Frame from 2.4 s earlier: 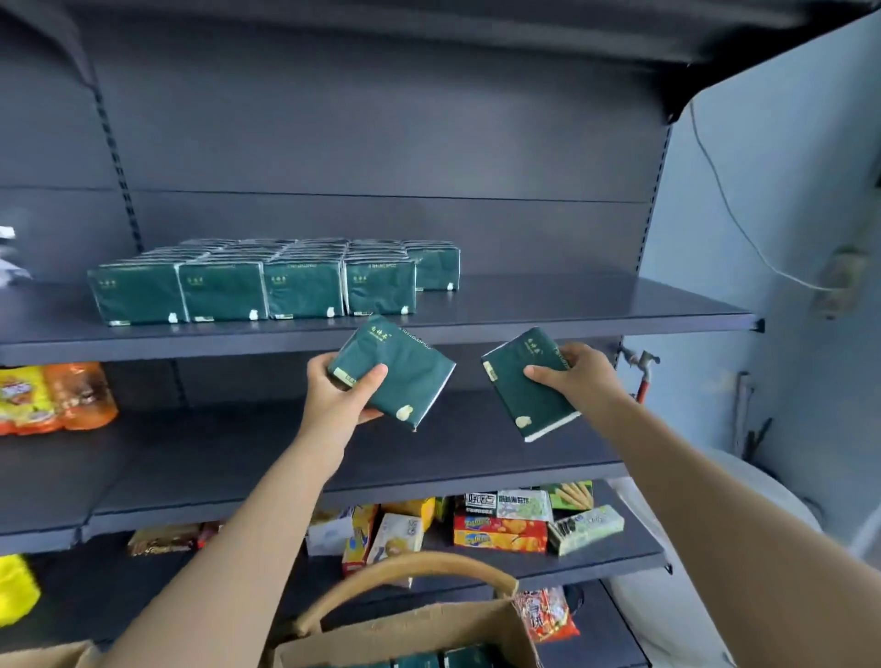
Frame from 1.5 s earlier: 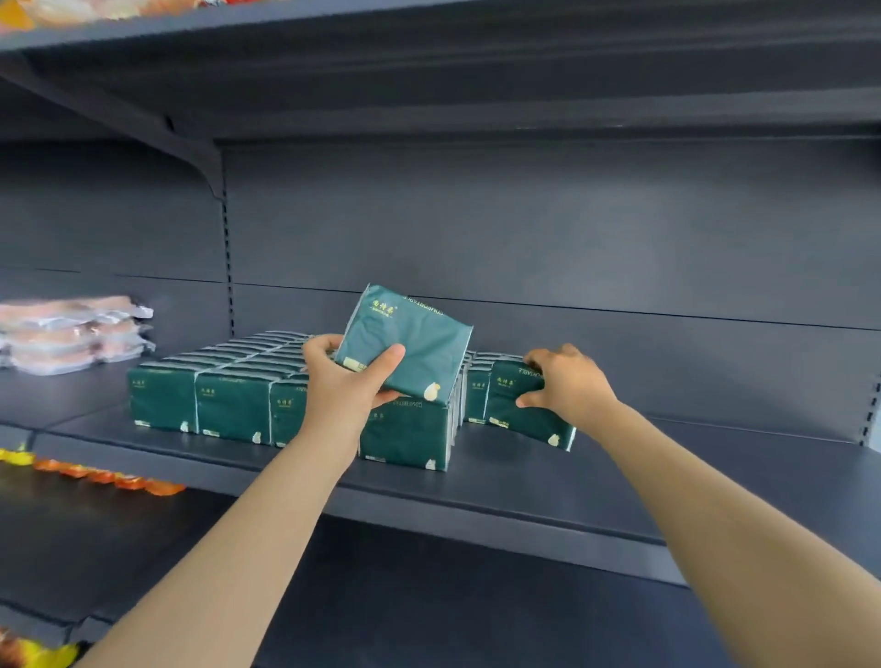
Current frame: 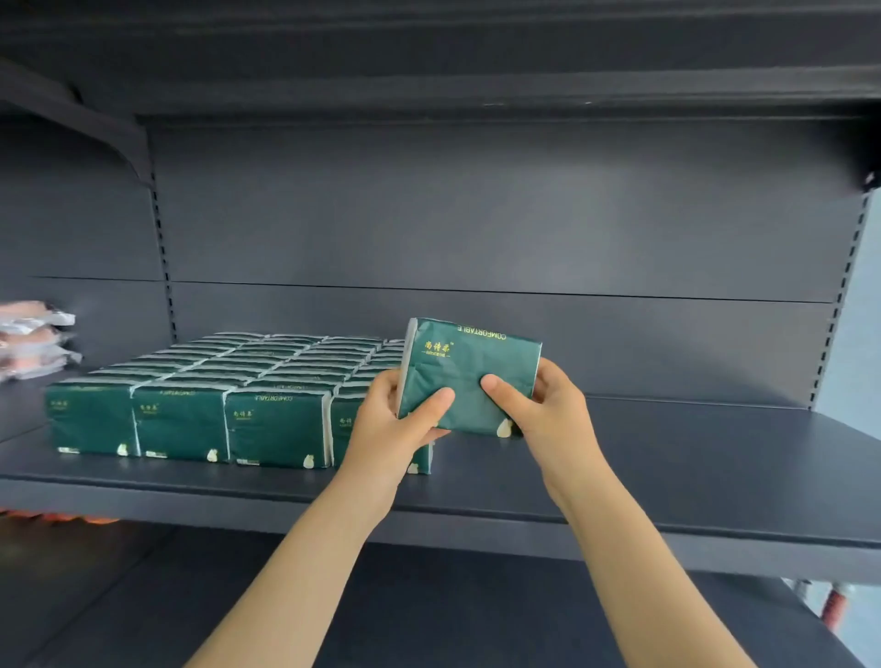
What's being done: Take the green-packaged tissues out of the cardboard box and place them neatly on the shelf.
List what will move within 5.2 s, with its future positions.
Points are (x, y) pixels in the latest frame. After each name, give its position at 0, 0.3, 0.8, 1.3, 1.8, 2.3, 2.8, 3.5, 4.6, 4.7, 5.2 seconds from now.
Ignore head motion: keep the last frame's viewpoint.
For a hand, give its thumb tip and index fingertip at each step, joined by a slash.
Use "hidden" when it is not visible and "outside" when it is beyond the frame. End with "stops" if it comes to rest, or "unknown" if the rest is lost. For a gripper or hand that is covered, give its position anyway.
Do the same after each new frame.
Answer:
green tissue pack: (471, 377) (501, 381) (479, 408) stops
left hand: (448, 389)/(432, 372) (447, 412)/(431, 365) (424, 429)/(415, 376) (420, 429)/(408, 384) (371, 316)/(351, 276) (103, 612)/(33, 473) outside outside outside outside outside
right hand: (483, 378)/(493, 362) (512, 379)/(536, 355) (490, 405)/(515, 393) (494, 406)/(530, 395) (540, 376)/(560, 352) (616, 607)/(632, 485) outside outside outside outside outside

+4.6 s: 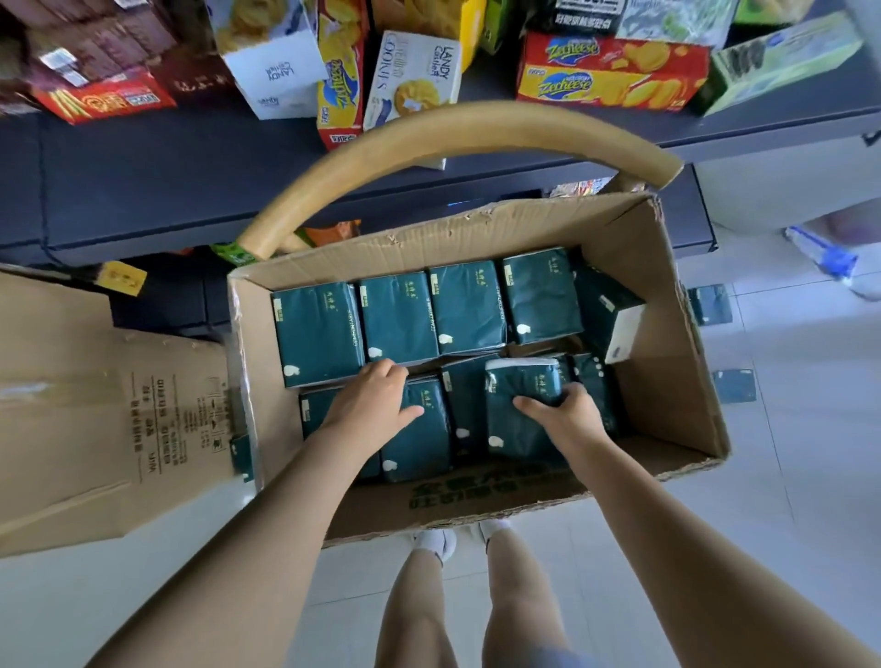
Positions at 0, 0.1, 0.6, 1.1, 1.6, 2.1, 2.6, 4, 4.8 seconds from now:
green tissue pack: (524, 406) (531, 405) (528, 389) (693, 247) hidden hidden hidden hidden hidden
green tissue pack: (416, 430) (416, 430) (422, 427) (391, 300) hidden hidden hidden hidden hidden
left hand: (426, 400)/(407, 364) (424, 404)/(404, 372) (430, 415)/(397, 396) (365, 250)/(338, 268) unknown
right hand: (512, 398)/(543, 390) (522, 390)/(552, 383) (529, 368)/(549, 375) (714, 240)/(722, 250) unknown

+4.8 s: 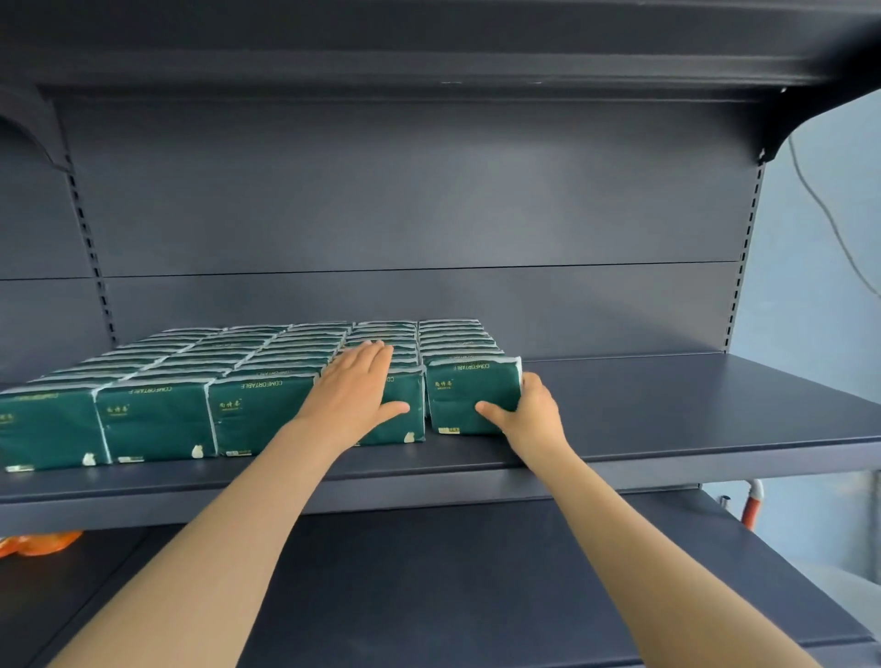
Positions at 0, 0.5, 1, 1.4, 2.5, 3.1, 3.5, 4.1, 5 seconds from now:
left hand: (414, 399)/(393, 333) (399, 407)/(394, 357) (386, 384)/(362, 350) (262, 341)/(221, 293) outside outside outside outside outside
right hand: (478, 402)/(506, 386) (465, 402)/(498, 387) (488, 382)/(521, 360) (548, 357)/(554, 316) outside outside outside outside outside

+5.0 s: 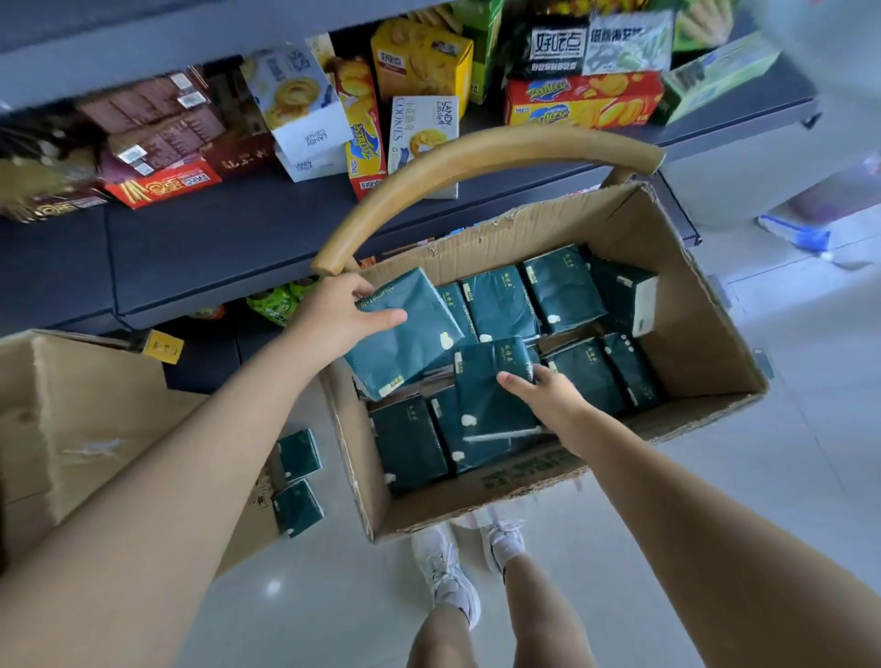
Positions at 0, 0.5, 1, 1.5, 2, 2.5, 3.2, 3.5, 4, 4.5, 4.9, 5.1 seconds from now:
green tissue pack: (402, 332) (541, 145) hidden hidden hidden hidden hidden hidden hidden hidden hidden hidden
green tissue pack: (497, 390) (784, 218) hidden hidden hidden hidden hidden hidden hidden hidden hidden hidden
left hand: (407, 311)/(377, 291) (515, 78)/(483, 28) unknown
right hand: (499, 368)/(519, 366) (781, 211)/(800, 213) unknown

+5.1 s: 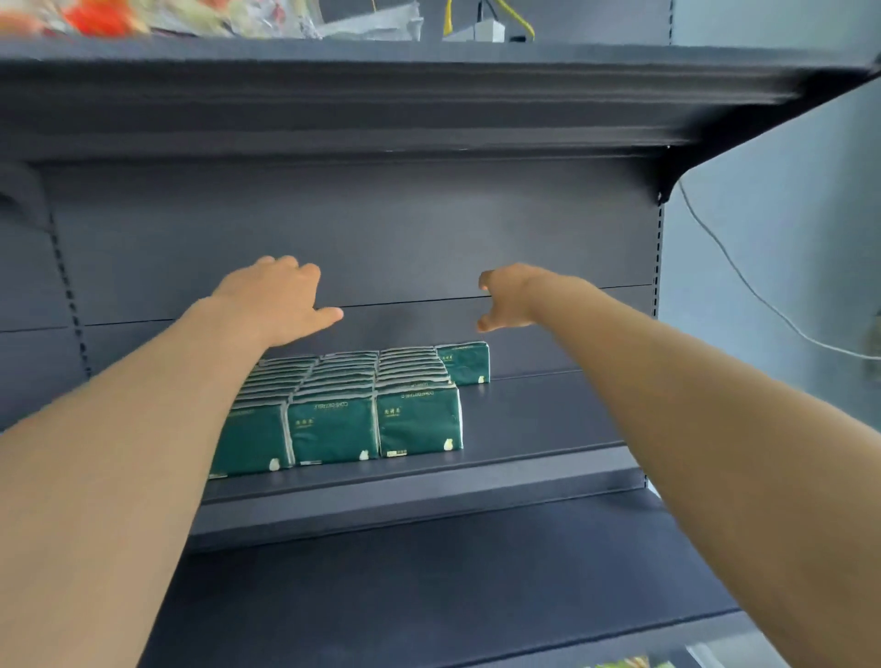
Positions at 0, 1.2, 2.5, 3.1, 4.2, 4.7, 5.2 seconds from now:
left hand: (341, 307)/(310, 282) outside outside outside outside outside outside
right hand: (476, 324)/(483, 286) outside outside outside outside outside outside

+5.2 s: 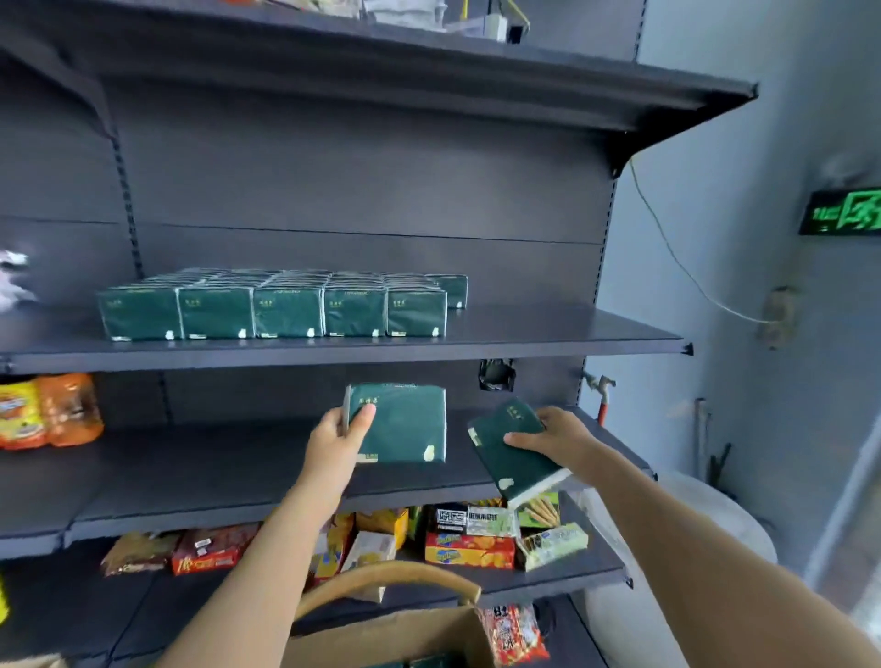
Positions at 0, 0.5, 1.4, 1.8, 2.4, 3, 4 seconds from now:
green tissue pack: (396, 423) (460, 329) (414, 243) (417, 239) (428, 244) (446, 244) (462, 285)
green tissue pack: (518, 452) (549, 357) (483, 296) (456, 292) (448, 294) (471, 275) (471, 275)
left hand: (369, 402)/(368, 412) (428, 307)/(416, 311) (394, 229)/(386, 235) (397, 226)/(390, 233) (407, 231)/(401, 238) (423, 234)/(420, 242) (443, 302)/(417, 298)
right hand: (501, 440)/(521, 437) (537, 343)/(545, 329) (476, 292)/(481, 275) (447, 290)/(444, 271) (442, 290)/(436, 271) (473, 247)/(462, 258) (464, 291)/(474, 292)

